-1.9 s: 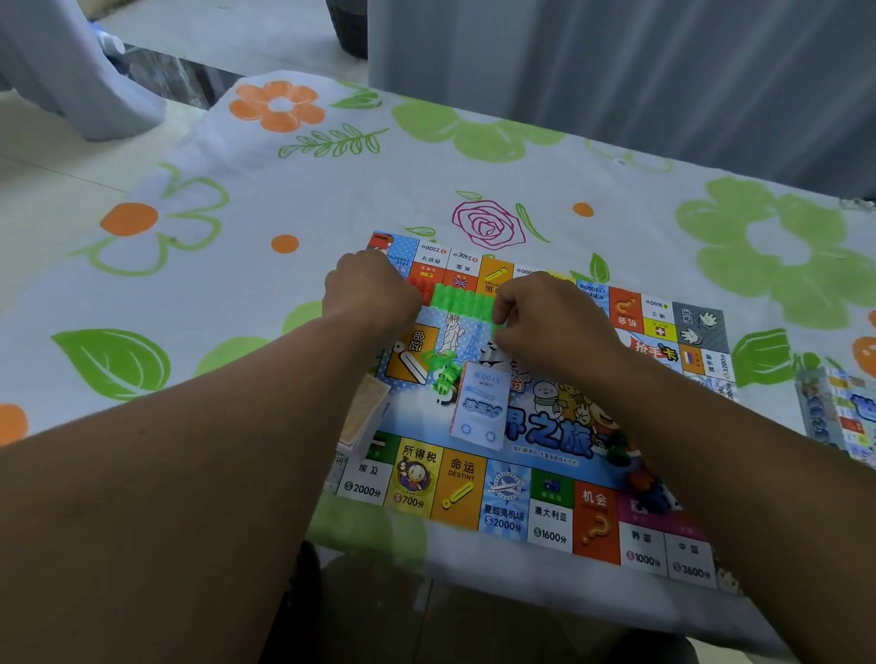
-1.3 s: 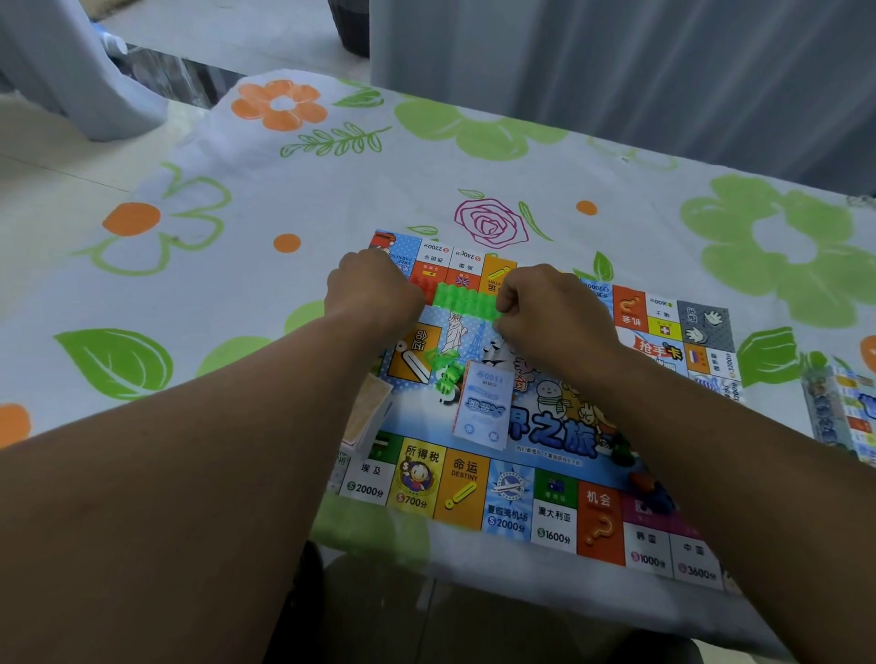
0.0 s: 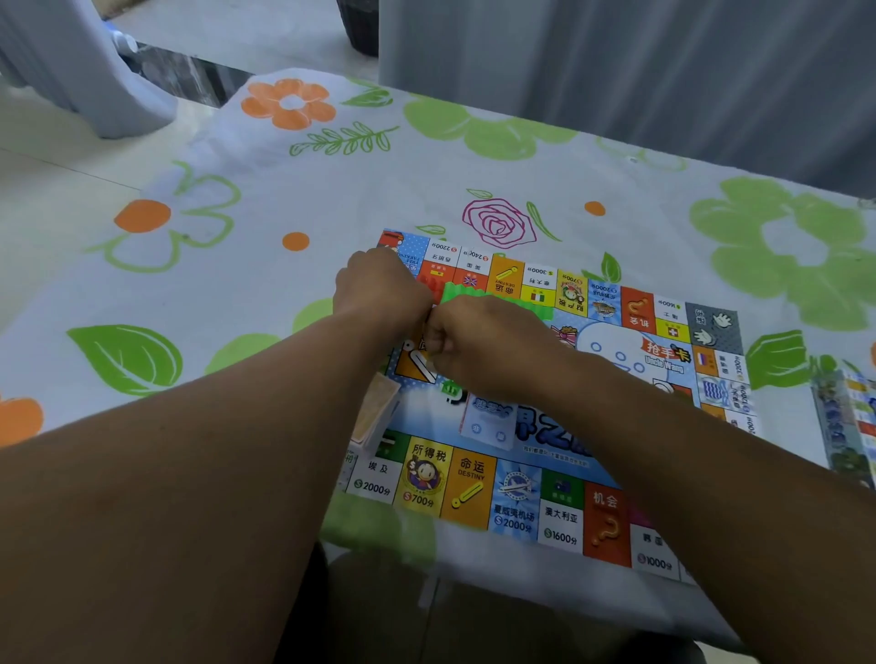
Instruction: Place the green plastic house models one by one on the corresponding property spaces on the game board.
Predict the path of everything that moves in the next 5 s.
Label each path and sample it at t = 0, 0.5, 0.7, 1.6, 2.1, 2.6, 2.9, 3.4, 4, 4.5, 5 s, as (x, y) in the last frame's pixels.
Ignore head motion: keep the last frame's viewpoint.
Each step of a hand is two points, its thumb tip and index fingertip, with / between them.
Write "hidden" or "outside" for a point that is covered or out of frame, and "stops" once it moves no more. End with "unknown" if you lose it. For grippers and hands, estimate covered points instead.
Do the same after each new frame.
green plastic house: (452, 346) (463, 329) (467, 323) (518, 323) (517, 316) hidden hidden hidden hidden hidden hidden
green plastic house: hidden hidden (455, 359) (455, 359) (455, 359) (455, 359) (478, 352) (516, 341) (546, 342) (528, 326) (528, 320)
right hand: (437, 345)/(437, 354) (438, 346)/(441, 344) (459, 326)/(475, 312) (521, 327)/(523, 316) (514, 321)/(522, 308) (464, 327)/(472, 326) (446, 348)/(459, 349) (518, 334)/(533, 355) (549, 339)/(546, 339) (529, 335)/(535, 330) (530, 324)/(536, 316)

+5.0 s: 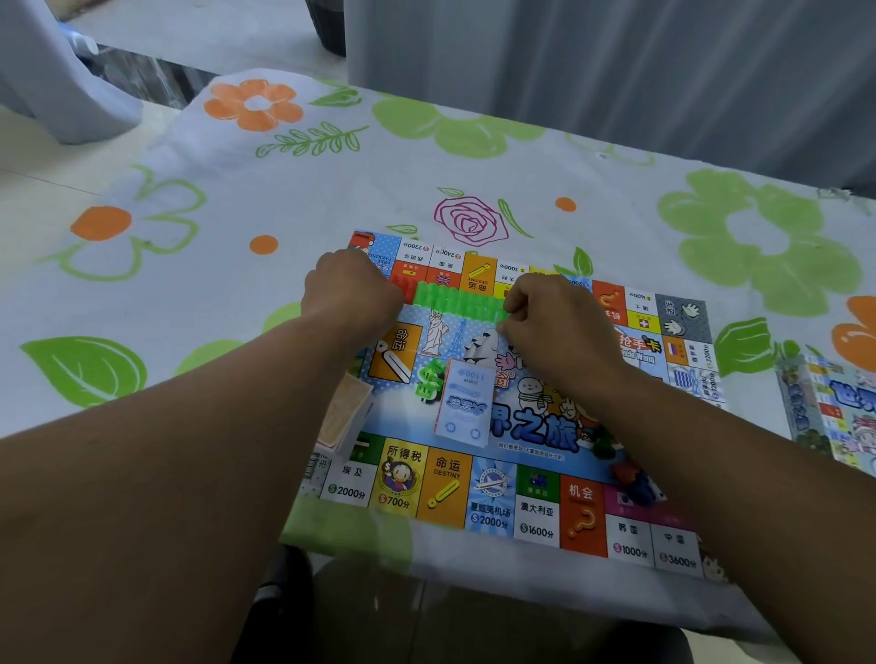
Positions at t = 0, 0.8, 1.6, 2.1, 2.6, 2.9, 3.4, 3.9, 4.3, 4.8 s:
green plastic house: (437, 366) (437, 366) (462, 324) (513, 357) (514, 345) (513, 324) (515, 317) (506, 309) hidden hidden
green plastic house: hidden hidden hidden (428, 368) (428, 368) (428, 368) (428, 368) (428, 368) (453, 343) (486, 309)
right hand: (504, 321)/(510, 312) (448, 326)/(451, 320) (470, 320)/(458, 323) (517, 349)/(518, 352) (513, 348)/(511, 338) (515, 328)/(518, 314) (524, 320)/(517, 308) (506, 316)/(500, 303) (414, 356)/(417, 346) (495, 317)/(489, 317)

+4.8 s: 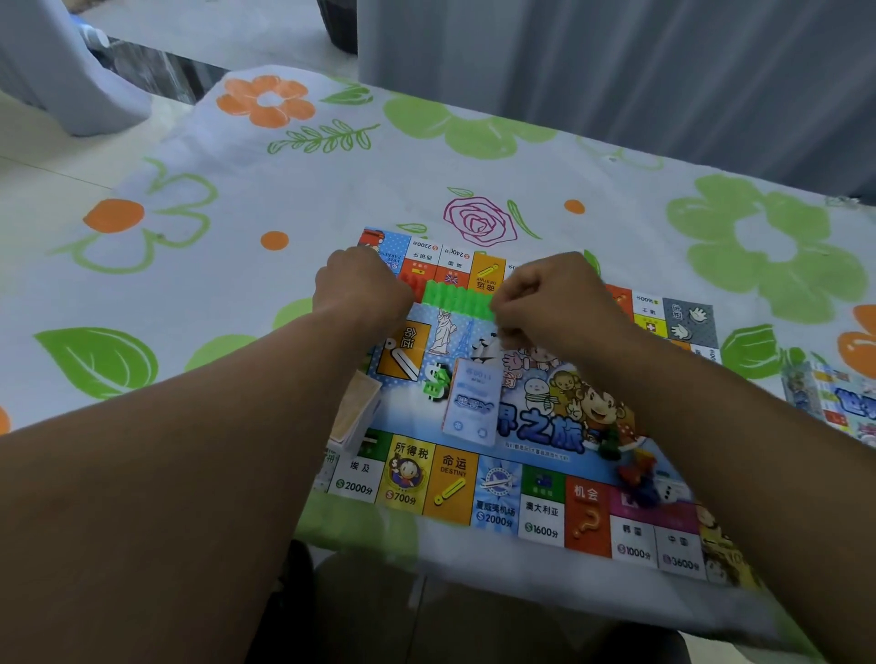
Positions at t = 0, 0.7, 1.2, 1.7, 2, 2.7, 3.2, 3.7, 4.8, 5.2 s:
green plastic house: (494, 309) (529, 341) (530, 336) (535, 321) (534, 319) (528, 316) hidden hidden hidden hidden
green plastic house: (431, 389) (431, 389) (431, 389) (431, 389) (431, 389) (431, 389) hidden hidden (557, 320) (542, 318)
right hand: (504, 318)/(498, 317) (524, 346)/(528, 338) (530, 342)/(536, 337) (544, 324)/(538, 317) (537, 326)/(536, 316) (515, 325)/(535, 309) (417, 376)/(412, 355) (435, 363)/(412, 365) (568, 328)/(555, 315) (560, 310)/(548, 314)

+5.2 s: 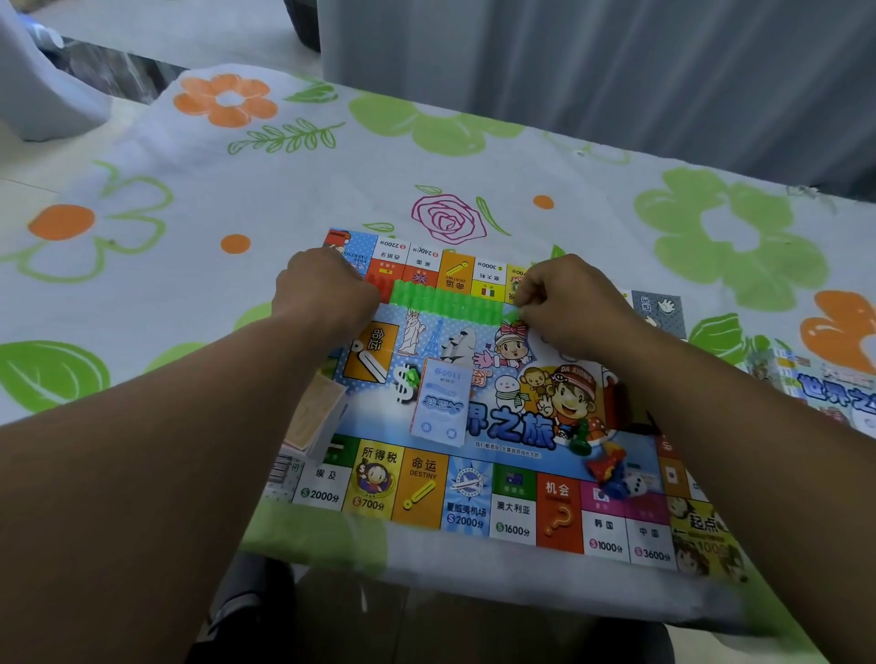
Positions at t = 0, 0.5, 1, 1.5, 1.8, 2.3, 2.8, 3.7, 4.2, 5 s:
green plastic house: (412, 376) (412, 376) (412, 376) (412, 376) hidden hidden hidden (501, 349) (513, 343) (514, 317)
right hand: (530, 306)/(518, 311) (523, 312)/(515, 309) (517, 311)/(509, 300) (468, 301)/(466, 299) (398, 369)/(390, 349) (393, 370)/(394, 352) (453, 307)/(436, 313) (503, 356)/(511, 349) (513, 348)/(518, 340) (516, 323)/(517, 314)

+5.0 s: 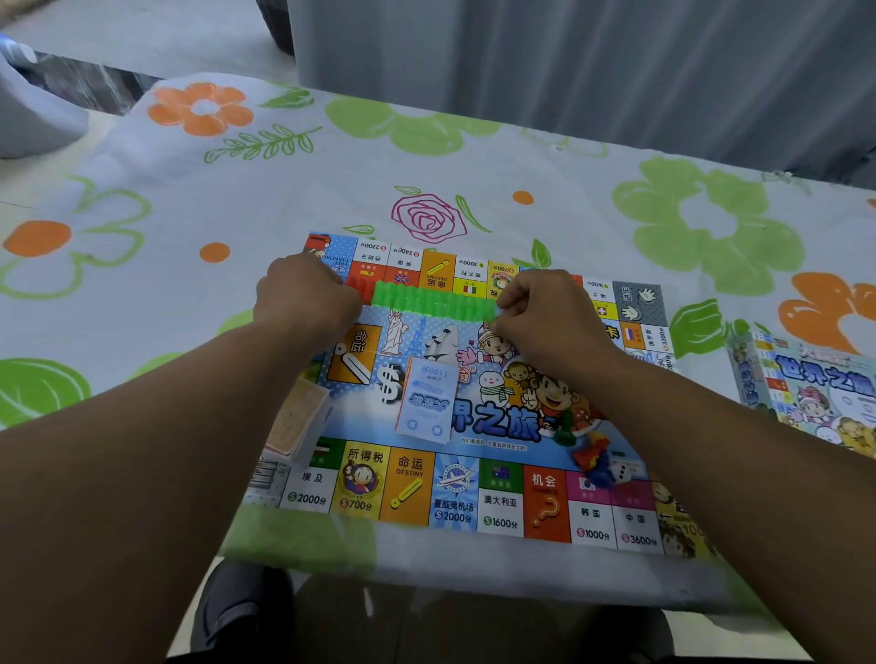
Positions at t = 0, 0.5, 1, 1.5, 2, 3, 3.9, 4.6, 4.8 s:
left hand: (347, 292)/(336, 283) (346, 294)/(337, 286) (347, 293)/(339, 287) (346, 294)/(340, 287) (349, 293)/(339, 285) (328, 288)/(322, 281) stops
right hand: (499, 319)/(499, 310) (490, 324)/(495, 289) (491, 323)/(483, 292) (492, 324)/(477, 295) (490, 324)/(482, 294) (515, 307)/(514, 289) (528, 320)/(516, 321) (526, 325)/(515, 325) (534, 315)/(526, 314)

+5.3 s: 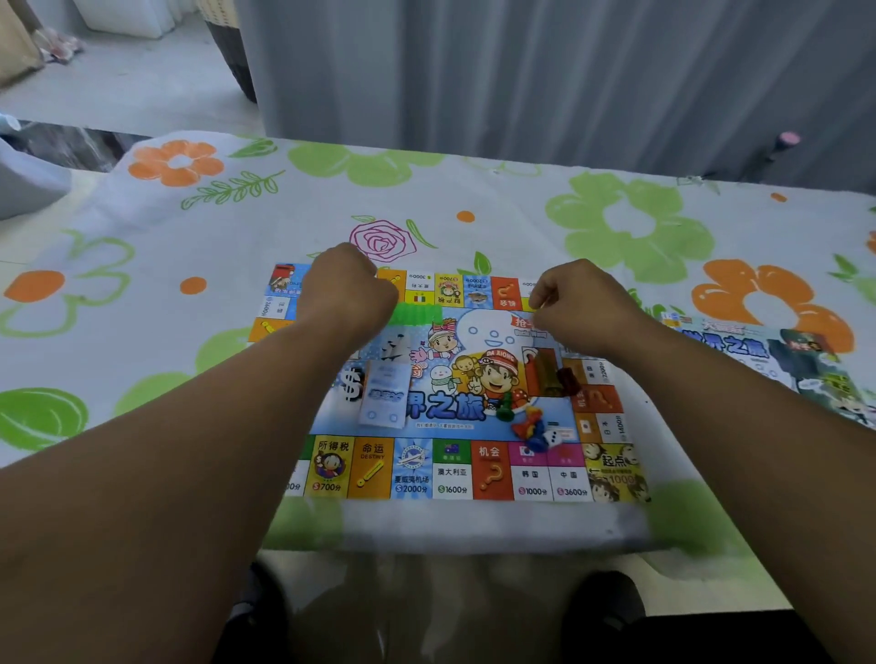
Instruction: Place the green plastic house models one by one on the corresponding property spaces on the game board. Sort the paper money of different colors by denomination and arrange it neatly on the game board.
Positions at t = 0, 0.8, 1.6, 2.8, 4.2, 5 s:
olive-brown translucent plastic piece: (547, 371) (548, 376) (531, 311) (525, 306) stops
dark red translucent plastic piece: (568, 382) (568, 382) (568, 382) (568, 382) (547, 316) (545, 315)
left hand: (374, 291)/(378, 273) (471, 312)/(473, 303) (534, 329)/(521, 309) (534, 321)/(503, 301) (484, 318)/(489, 308) (481, 316)/(487, 305)
right hand: (542, 314)/(534, 314) (533, 356)/(548, 354) (527, 319)/(545, 313) (562, 332)/(560, 339) (554, 327)/(548, 313) (551, 326)/(544, 312)

